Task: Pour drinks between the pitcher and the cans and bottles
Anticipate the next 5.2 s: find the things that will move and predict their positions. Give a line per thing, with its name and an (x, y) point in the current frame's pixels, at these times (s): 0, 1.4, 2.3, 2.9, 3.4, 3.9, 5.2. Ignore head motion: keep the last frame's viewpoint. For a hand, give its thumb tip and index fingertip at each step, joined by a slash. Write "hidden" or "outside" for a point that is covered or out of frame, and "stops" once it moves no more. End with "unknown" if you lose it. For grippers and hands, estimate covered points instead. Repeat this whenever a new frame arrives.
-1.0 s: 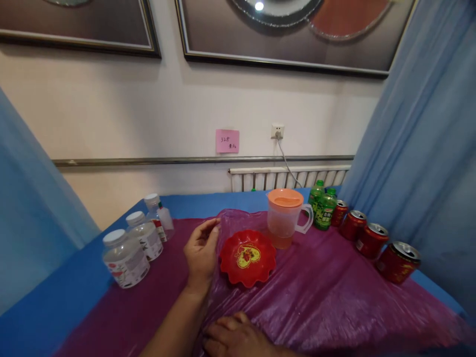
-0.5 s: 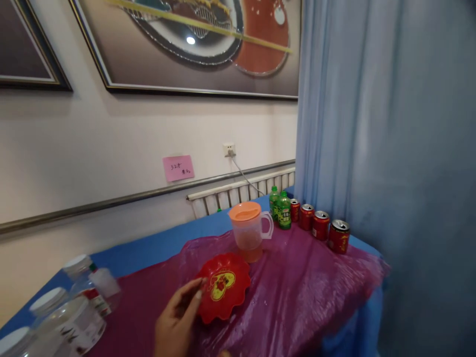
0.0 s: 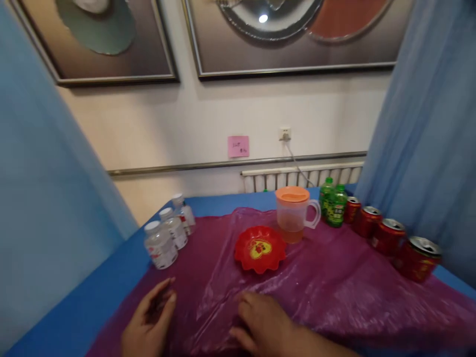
clear bottle with red fruit label: (161, 246) (226, 220) (243, 230) (214, 217) (205, 219) (205, 219) (249, 212)
white bottle cap: (152, 227) (236, 208) (258, 229) (254, 215) (238, 228) (227, 238) (227, 238)
left hand: (175, 295)/(168, 282) (232, 229)/(221, 215) (237, 236)/(235, 223) (217, 226)/(207, 214) (214, 224)/(199, 215) (216, 222)/(202, 216) (253, 218)/(245, 211)

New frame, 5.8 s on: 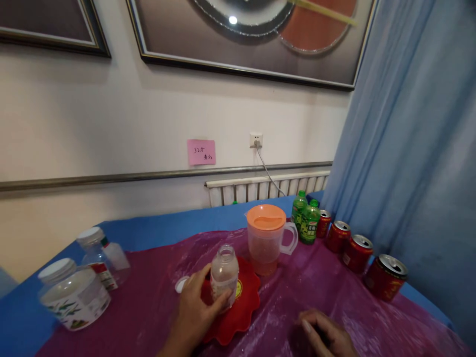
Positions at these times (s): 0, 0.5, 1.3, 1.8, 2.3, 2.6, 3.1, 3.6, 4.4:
clear bottle with red fruit label: (225, 277) (224, 276) (225, 279) (227, 284) stops
clear pitcher with orange lid: (266, 238) (266, 238) (270, 241) (266, 248) (264, 251) (265, 249) (262, 252) (262, 249) (268, 245)
left hand: (226, 288)/(214, 265) (225, 290)/(215, 267) (228, 298)/(219, 272) (229, 304)/(223, 277) (229, 308)/(223, 280) (230, 310)/(224, 283) (231, 311)/(225, 284) (232, 310)/(226, 284) (230, 310)/(224, 280)

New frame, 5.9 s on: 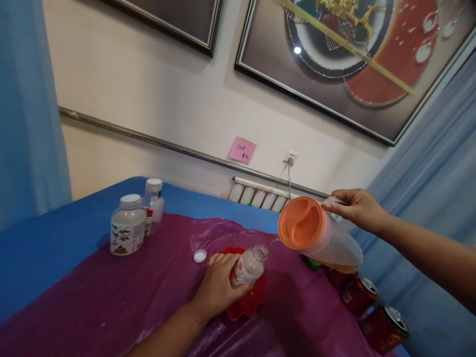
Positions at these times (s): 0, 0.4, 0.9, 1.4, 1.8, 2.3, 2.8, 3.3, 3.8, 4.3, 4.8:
right hand: (320, 207)/(336, 215) (321, 205)/(337, 215) (321, 206)/(337, 215) (320, 208)/(336, 215) (320, 207)/(338, 215) (320, 209)/(337, 215) (319, 207)/(338, 216) (318, 209)/(337, 217) (313, 212)/(331, 220) (312, 211)/(330, 219) (311, 213)/(327, 220)

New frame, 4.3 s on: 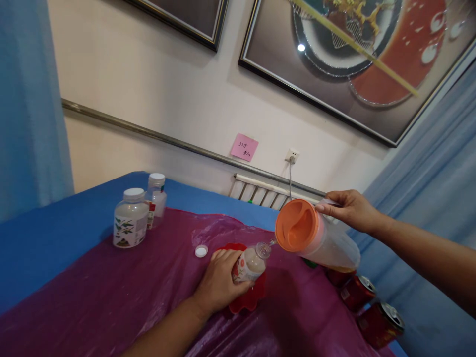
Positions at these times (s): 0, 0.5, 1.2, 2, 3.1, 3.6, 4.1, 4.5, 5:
clear bottle with red fruit label: (251, 264) (251, 263) (251, 263) (243, 256) (247, 265) (243, 263) (244, 261) (251, 264) (253, 267)
white bottle cap: (202, 251) (202, 251) (202, 251) (202, 251) (202, 251) (200, 252) (245, 215) (270, 246) (274, 254)
clear pitcher with orange lid: (316, 236) (316, 238) (303, 243) (283, 236) (286, 231) stops
left hand: (249, 283)/(248, 258) (249, 283)/(249, 259) (249, 282)/(248, 259) (243, 267)/(237, 246) (246, 280)/(241, 249) (239, 278)/(234, 248) (242, 274)/(239, 248) (249, 278)/(249, 252) (251, 283)/(251, 254)
right hand: (314, 208)/(331, 216) (313, 210)/(329, 217) (311, 216)/(327, 226) (307, 227)/(306, 241) (224, 243)/(223, 238) (196, 255)/(195, 251) (249, 208)/(245, 213) (273, 249)/(274, 243) (277, 262)/(278, 243)

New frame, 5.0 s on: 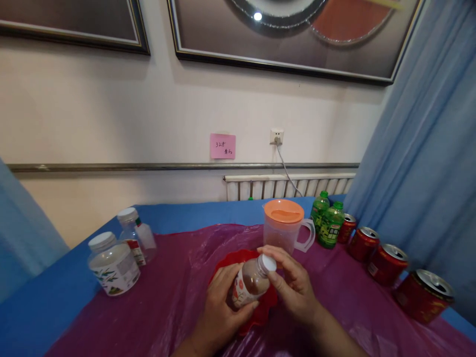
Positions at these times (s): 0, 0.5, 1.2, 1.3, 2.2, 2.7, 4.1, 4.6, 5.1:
clear bottle with red fruit label: (251, 282) (255, 286) (252, 285) (253, 284) (250, 281) (253, 282) (265, 263) (357, 244) (347, 242)
white bottle cap: (268, 263) (274, 268) (270, 266) (271, 266) (269, 263) (270, 264) (279, 227) (370, 219) (356, 223)
left hand: (253, 300)/(245, 268) (255, 303)/(253, 271) (254, 299)/(249, 267) (255, 300)/(249, 268) (253, 298)/(249, 267) (254, 299)/(248, 267) (229, 273)/(224, 249) (230, 265)/(224, 248) (229, 264)/(225, 249)
right hand: (269, 274)/(264, 253) (268, 287)/(274, 259) (277, 275)/(275, 248) (274, 280)/(276, 250) (272, 279)/(277, 250) (273, 275)/(279, 255) (267, 265)/(273, 241) (354, 237)/(369, 230) (344, 235)/(358, 231)

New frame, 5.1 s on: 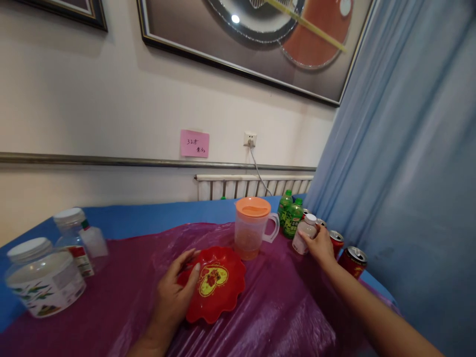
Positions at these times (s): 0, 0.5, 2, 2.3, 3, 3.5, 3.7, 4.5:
clear bottle with green leaf label: (46, 279) (46, 279) (37, 289) (48, 277) (218, 262) (215, 264) (216, 267) (203, 256)
white bottle cap: (29, 249) (29, 249) (27, 262) (23, 253) (244, 259) (241, 260) (243, 263) (258, 287)
left hand: (198, 264)/(194, 251) (180, 263)/(173, 250) (79, 283)/(47, 294) (90, 275)/(56, 284) (209, 273)/(209, 249) (204, 277)/(207, 253) (206, 279)/(210, 252) (208, 271)/(196, 252)
right hand: (302, 229)/(312, 225) outside outside outside (240, 265)/(243, 257) (241, 267)/(240, 261) (244, 272)/(242, 261) (261, 293)/(259, 284)

